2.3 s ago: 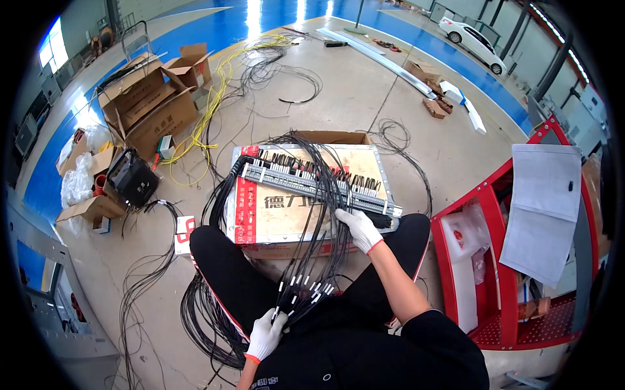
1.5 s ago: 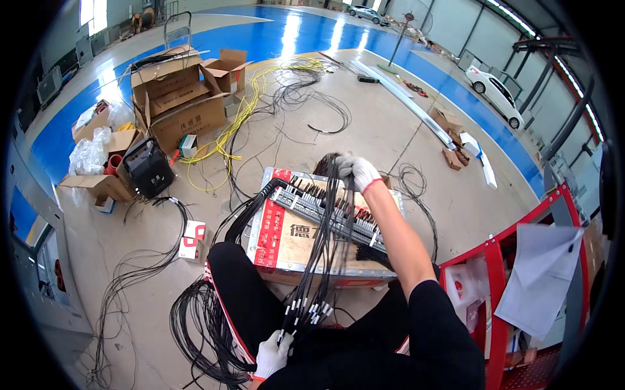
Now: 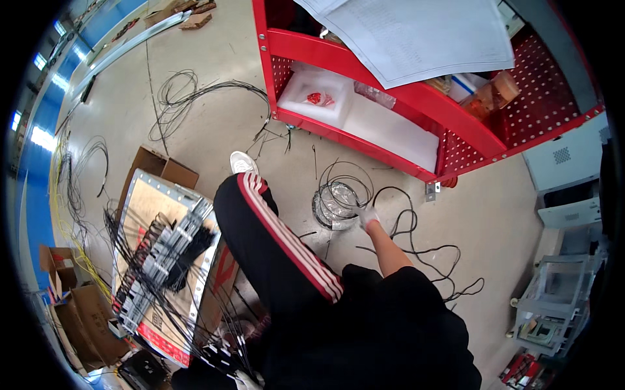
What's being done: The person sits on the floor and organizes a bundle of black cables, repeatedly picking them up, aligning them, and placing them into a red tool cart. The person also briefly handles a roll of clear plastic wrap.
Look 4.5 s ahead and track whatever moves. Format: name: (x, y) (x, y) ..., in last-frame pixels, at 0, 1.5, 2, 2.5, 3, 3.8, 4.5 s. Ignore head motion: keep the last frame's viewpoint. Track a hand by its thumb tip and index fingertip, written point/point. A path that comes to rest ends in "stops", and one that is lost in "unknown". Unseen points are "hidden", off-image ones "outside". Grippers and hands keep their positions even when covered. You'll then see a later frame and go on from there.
bundle of black cables with white labels: (190, 327) (176, 306) (180, 302) (178, 322) (186, 328) (202, 305) (190, 300)
small coil of black cable: (343, 195) (406, 145) (415, 142) (427, 140) (414, 136) (398, 128) (395, 131)
clear plastic wrap: (335, 206) (405, 151) (414, 146) (427, 145) (416, 141) (397, 131) (397, 136)
left hand: (244, 368)/(233, 364) (234, 344)/(219, 336) (235, 347)/(220, 340) (240, 360)/(226, 350) (248, 366)/(233, 358) (259, 355)/(259, 342) (267, 341)/(266, 329)
right hand: (352, 206)/(359, 207) (409, 157)/(408, 159) (424, 155)/(429, 156) (318, 196)/(314, 186) (395, 147)/(407, 137) (401, 144)/(400, 136) (374, 137)/(379, 134)

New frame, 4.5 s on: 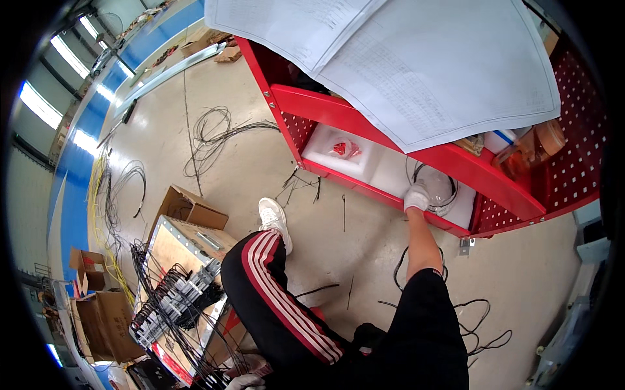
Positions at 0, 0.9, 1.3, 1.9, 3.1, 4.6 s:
bundle of black cables with white labels: (190, 343) (182, 366) (182, 366) (182, 366) (182, 366) (194, 360)
small coil of black cable: (433, 185) (304, 345) (299, 347) (420, 299) (536, 133) (459, 192)
clear plastic wrap: (435, 190) (322, 283) (321, 282) (186, 248) (378, 282) (378, 282)
left hand: (254, 388)/(257, 377) (319, 318)/(318, 310) (304, 302)/(300, 306) (140, 258)/(154, 242) (312, 253)/(333, 254) (269, 361)/(274, 351)
right hand: (413, 187)/(418, 183) (338, 302)/(320, 297) (317, 309)/(312, 293) (453, 261)/(446, 267) unknown

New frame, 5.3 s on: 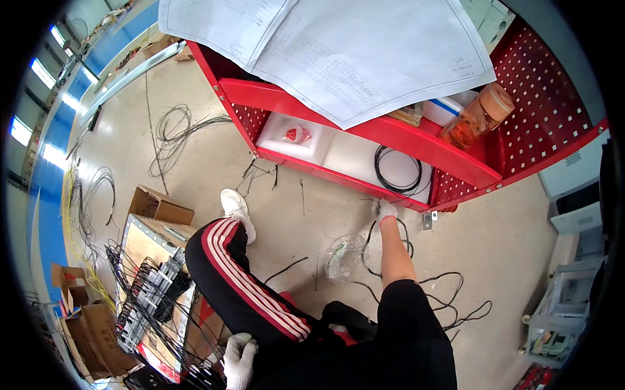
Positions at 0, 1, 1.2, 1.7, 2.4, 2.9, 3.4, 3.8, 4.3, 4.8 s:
bundle of black cables with white labels: (171, 341) (162, 359) (150, 373) outside outside (134, 381) (128, 374) (116, 378) (120, 379) outside
left hand: (251, 344)/(249, 336) outside/(192, 383) (223, 380)/(229, 374) outside/(247, 382) outside/(221, 385) outside/(223, 387) (209, 379)/(218, 378) (213, 377)/(213, 370) (208, 375)/(210, 370) (206, 374)/(213, 372)
right hand: (378, 195)/(377, 196) (272, 237)/(267, 233) (200, 319)/(196, 316) (209, 327)/(206, 313) (130, 295)/(129, 286) (102, 258)/(102, 246) (90, 251)/(86, 248) (67, 267)/(70, 262) (84, 267)/(82, 264) unknown

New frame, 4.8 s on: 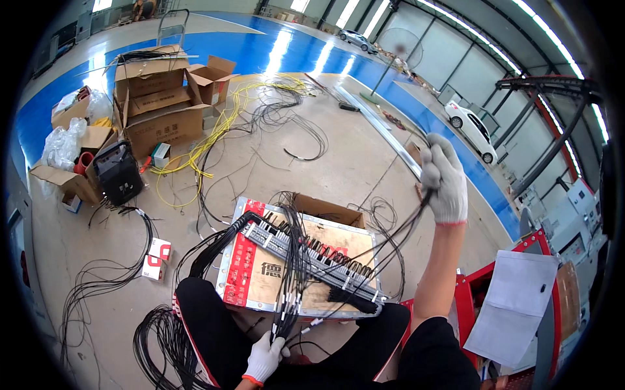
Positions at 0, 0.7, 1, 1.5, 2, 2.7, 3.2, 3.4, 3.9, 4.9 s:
bundle of black cables with white labels: (293, 273) (301, 295) (310, 301) (304, 294) (306, 295) (299, 299) (297, 299) (293, 298) (298, 302) (296, 306)
left hand: (282, 339)/(283, 343) (284, 370)/(285, 373) (283, 374)/(282, 374) (271, 364)/(275, 366) (285, 353)/(289, 353) (279, 370)/(278, 371) (275, 364)/(273, 373) (266, 357)/(271, 363) (268, 375)/(268, 373) (257, 369)/(260, 371)
right hand: (435, 147)/(429, 137) (296, 263)/(310, 246) (321, 208)/(323, 209) (371, 166)/(371, 177) (324, 343)/(314, 338) (337, 300)/(330, 306) (284, 348)/(273, 346) (284, 345)/(278, 348) (308, 345)/(293, 348) (341, 275)/(334, 281)

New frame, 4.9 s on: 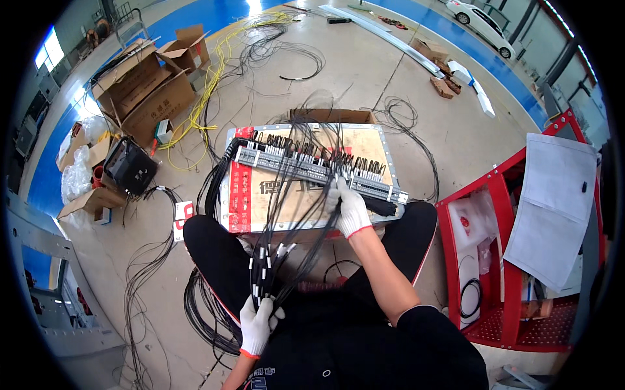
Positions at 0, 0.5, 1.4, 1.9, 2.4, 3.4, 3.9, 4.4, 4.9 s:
bundle of black cables with white labels: (295, 219) (303, 220) (305, 217) (304, 221) (305, 222) (309, 217) (308, 222) (311, 218) (308, 226)
left hand: (269, 298)/(273, 300) (285, 287)/(291, 297) (284, 289)/(295, 295) (284, 288)/(291, 296) (283, 291)/(282, 292) (282, 288)/(288, 292) (287, 289)/(291, 294) (282, 288)/(286, 290) (286, 287)/(286, 291)
right hand: (341, 175)/(333, 184) (292, 277)/(288, 278) (295, 266)/(289, 263) (337, 185)/(327, 191) (290, 281)/(287, 277) (316, 233)/(303, 233) (325, 186)/(317, 195) (288, 276)/(286, 276) (322, 180)/(314, 185)

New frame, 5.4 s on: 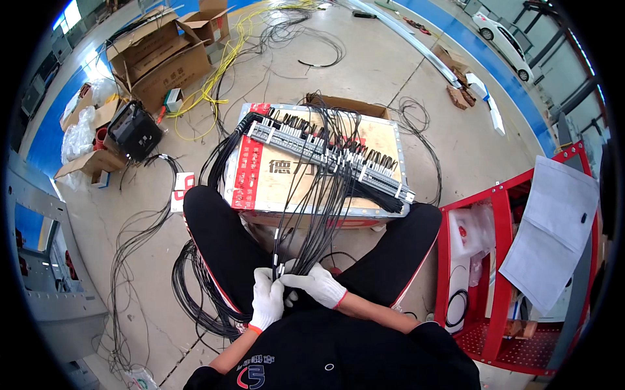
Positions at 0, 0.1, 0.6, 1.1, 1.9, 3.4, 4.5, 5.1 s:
bundle of black cables with white labels: (320, 214) (320, 213) (318, 210) (315, 210) (316, 211) (307, 197) (316, 198) (318, 206)
left hand: (277, 280)/(275, 278) (278, 280)/(275, 278) (279, 275)/(287, 276) (288, 276)/(293, 282) (281, 274)/(289, 283) (283, 274)/(290, 287) (278, 269)/(284, 277) (289, 278)/(289, 276)
right hand: (285, 279)/(282, 279) (284, 278)/(282, 280) (290, 260)/(282, 259) (318, 200)/(309, 200) (285, 266)/(277, 265) (298, 243)/(298, 233) (370, 92)/(382, 93) (321, 237)/(315, 239)

